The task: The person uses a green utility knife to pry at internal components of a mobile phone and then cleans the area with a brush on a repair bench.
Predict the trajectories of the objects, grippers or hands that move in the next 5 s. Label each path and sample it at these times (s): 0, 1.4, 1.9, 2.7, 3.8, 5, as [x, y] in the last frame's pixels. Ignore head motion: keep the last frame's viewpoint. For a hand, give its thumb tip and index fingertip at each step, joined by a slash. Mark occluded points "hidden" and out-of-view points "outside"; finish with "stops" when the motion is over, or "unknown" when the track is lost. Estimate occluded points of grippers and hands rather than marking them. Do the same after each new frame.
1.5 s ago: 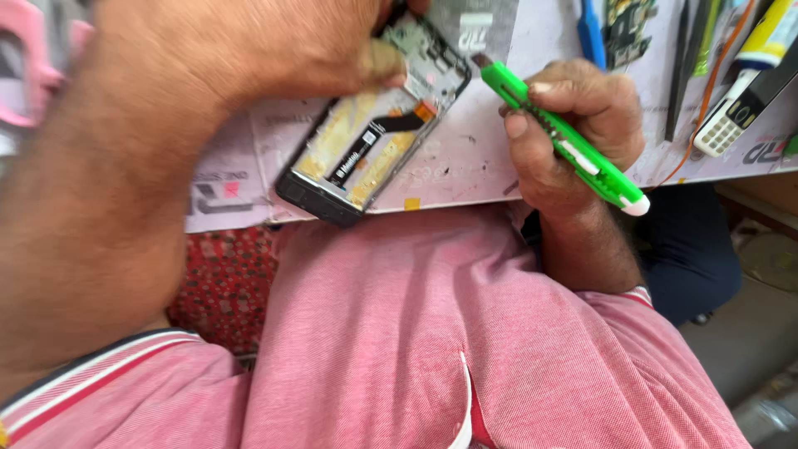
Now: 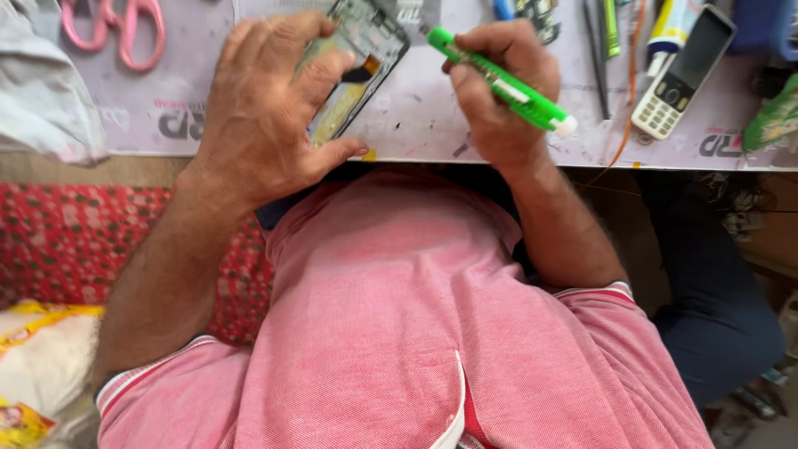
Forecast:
green utility knife: [499, 79] [533, 130] [535, 128] [531, 119] [584, 113] [501, 64]
opened smartphone frame: [343, 72] [378, 93] [380, 94] [382, 96] [389, 89] [385, 99]
blue toothbrush: [503, 7] [503, 7] [503, 7] [503, 7] [503, 7] outside
left hand: [359, 152]/[343, 65] [386, 169]/[341, 80] [391, 166]/[344, 79] [396, 171]/[348, 83] [396, 167]/[346, 84] [380, 163]/[338, 86]
right hand: [455, 55]/[463, 33] [491, 94]/[513, 79] [491, 95]/[513, 81] [485, 89]/[507, 72] [542, 84]/[570, 61] [569, 33]/[578, 2]

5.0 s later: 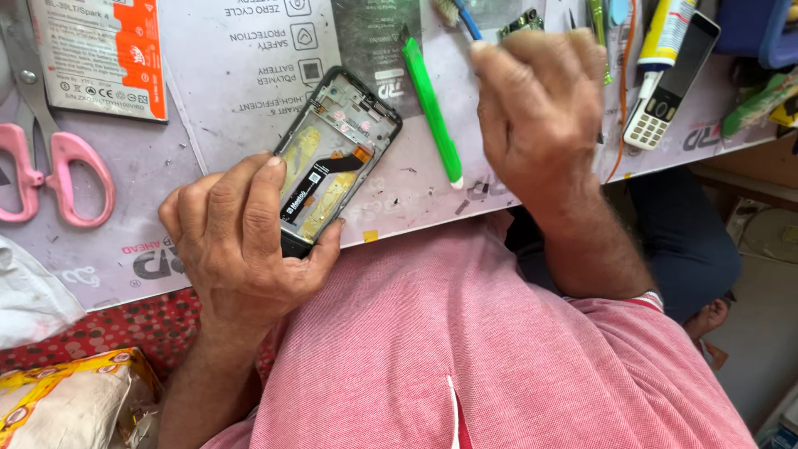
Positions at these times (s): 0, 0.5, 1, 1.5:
opened smartphone frame: [324, 162] [322, 162] [332, 147] [332, 138]
blue toothbrush: [480, 44] [503, 68] [469, 94] [511, 56]
left hand: [335, 215]/[276, 162] [333, 215]/[276, 166] [335, 208]/[280, 156] [333, 199]/[291, 114]
right hand: [471, 78]/[466, 55] [498, 79]/[512, 67] [465, 109]/[476, 82] [503, 85]/[525, 58]

